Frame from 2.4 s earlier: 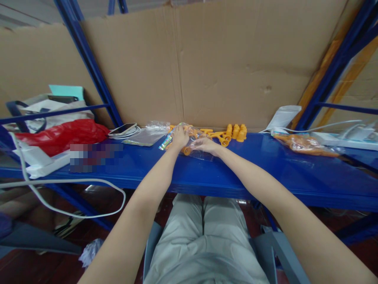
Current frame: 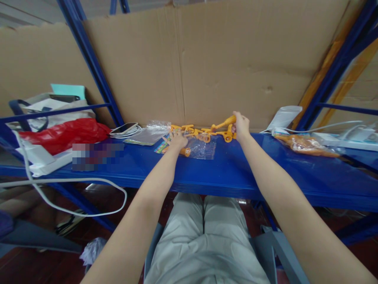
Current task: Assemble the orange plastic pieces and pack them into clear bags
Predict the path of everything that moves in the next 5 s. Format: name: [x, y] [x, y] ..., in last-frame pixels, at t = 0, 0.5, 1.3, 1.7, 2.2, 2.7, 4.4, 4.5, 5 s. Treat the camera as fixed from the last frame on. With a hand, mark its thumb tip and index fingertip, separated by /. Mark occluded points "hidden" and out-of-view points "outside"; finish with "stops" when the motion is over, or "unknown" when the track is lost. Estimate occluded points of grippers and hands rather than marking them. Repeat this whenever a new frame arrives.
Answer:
long orange plastic stem piece: [225, 123] [211, 139] [203, 142] [200, 144] [200, 142] [199, 143] [195, 142] stops
left hand: [185, 135]/[180, 129] [185, 134]/[180, 128] [184, 134]/[179, 129] [184, 134]/[179, 130] [184, 133]/[180, 130] [185, 132]/[181, 129] [181, 137]/[185, 138] [181, 136]/[184, 138] [178, 134]/[180, 135]
right hand: [229, 110]/[225, 117] [212, 126]/[215, 131] [202, 143]/[207, 143] [198, 146]/[203, 146] [202, 142]/[204, 141] [204, 144]/[204, 142] [195, 144]/[205, 144] [196, 143]/[206, 143] [195, 150]/[193, 149]

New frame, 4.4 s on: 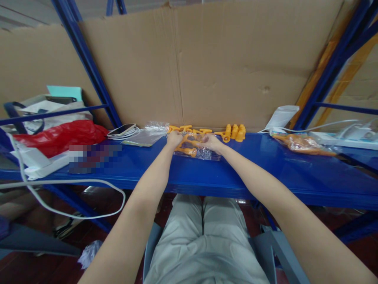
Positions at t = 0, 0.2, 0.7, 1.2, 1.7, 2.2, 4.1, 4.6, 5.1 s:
right hand: [194, 145]/[203, 144] [194, 143]/[205, 143] [193, 151]/[191, 150] [190, 150]/[188, 149] [189, 150]/[187, 148] [188, 152]/[187, 150] [215, 140]/[213, 139] [220, 138]/[215, 136] [217, 131]/[217, 129]

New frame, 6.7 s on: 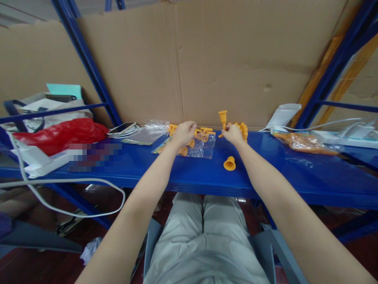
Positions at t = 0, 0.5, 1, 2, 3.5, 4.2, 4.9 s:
orange trumpet-shaped piece: [223, 121] [237, 104] [251, 108] [217, 135] [196, 141] stops
orange bell-shaped cap: [230, 163] [233, 167] [231, 137] hidden hidden hidden hidden
left hand: [196, 126]/[197, 126] [242, 165]/[229, 169] [237, 138]/[232, 138] [207, 136]/[210, 125] [205, 124]/[206, 127] [193, 136]/[193, 132] [196, 137]/[193, 131]
right hand: [224, 130]/[222, 131] [235, 117]/[234, 119] [246, 121]/[246, 123] [230, 139]/[226, 139] [206, 140]/[204, 139] [203, 146]/[195, 138] [201, 145]/[199, 136]

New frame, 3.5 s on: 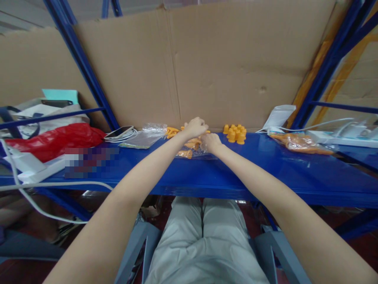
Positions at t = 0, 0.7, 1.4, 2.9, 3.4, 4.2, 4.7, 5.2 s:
clear plastic bag with printed header: [190, 148] [189, 148] [189, 149] [190, 150] [190, 150] [188, 150] [180, 148] [180, 148]
orange plastic stem piece: [184, 154] [185, 155] [185, 155] [186, 156] [185, 156] [185, 156] [172, 154] [172, 154]
left hand: [203, 126]/[204, 130] [191, 139]/[191, 134] [194, 140]/[191, 133] [182, 138]/[179, 135] [183, 138]/[180, 135] [191, 138]/[191, 134] [189, 140]/[188, 135] unknown
right hand: [204, 142]/[202, 141] [201, 148]/[193, 140] [199, 147]/[197, 138] [201, 144]/[202, 139] [199, 146]/[202, 140] [194, 150]/[194, 149] [218, 130]/[214, 128] [204, 135]/[195, 133]

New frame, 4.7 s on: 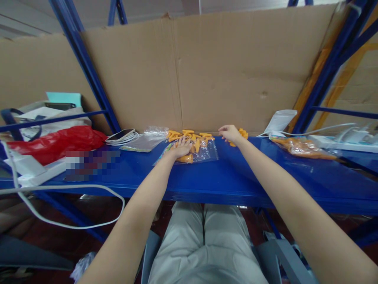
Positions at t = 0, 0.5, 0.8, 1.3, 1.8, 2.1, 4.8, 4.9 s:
orange trumpet-shaped piece: hidden [202, 143] [202, 143] [216, 146] [219, 146] [219, 145] [196, 149] [195, 147]
orange trumpet-shaped piece: hidden [196, 140] [194, 141] [206, 144] [208, 145] [208, 151] stops
right hand: [220, 134]/[216, 131] [206, 139]/[197, 137] [203, 141]/[197, 140] [216, 144]/[210, 144] [219, 144]/[215, 145] [223, 144]/[217, 146] [203, 148]/[202, 150] [203, 148]/[201, 148]

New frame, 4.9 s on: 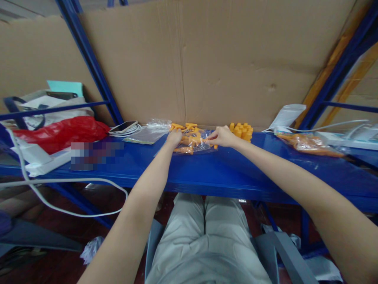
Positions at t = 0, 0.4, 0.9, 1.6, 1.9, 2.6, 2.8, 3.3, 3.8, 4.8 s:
orange trumpet-shaped piece: [198, 140] [190, 140] [188, 141] [187, 141] hidden hidden hidden hidden hidden hidden
orange trumpet-shaped piece: [216, 146] [216, 146] [216, 146] [216, 146] [216, 146] [216, 146] [218, 141] [223, 133] [207, 144] [203, 142]
left hand: [178, 129]/[180, 131] [179, 128]/[180, 131] [178, 128]/[179, 129] [177, 127]/[179, 130] [186, 130]/[186, 129] [189, 135]/[189, 130] [188, 134]/[188, 130] [187, 133]/[188, 131] [175, 128]/[174, 127] [181, 132]/[182, 132]
right hand: [206, 141]/[205, 142] [200, 141]/[201, 144] [197, 144]/[192, 143] [198, 154]/[199, 154] [198, 153]/[193, 153] [221, 133]/[217, 131] [224, 144]/[216, 141] [226, 135]/[222, 135] [213, 144]/[208, 144] [208, 145]/[212, 148]

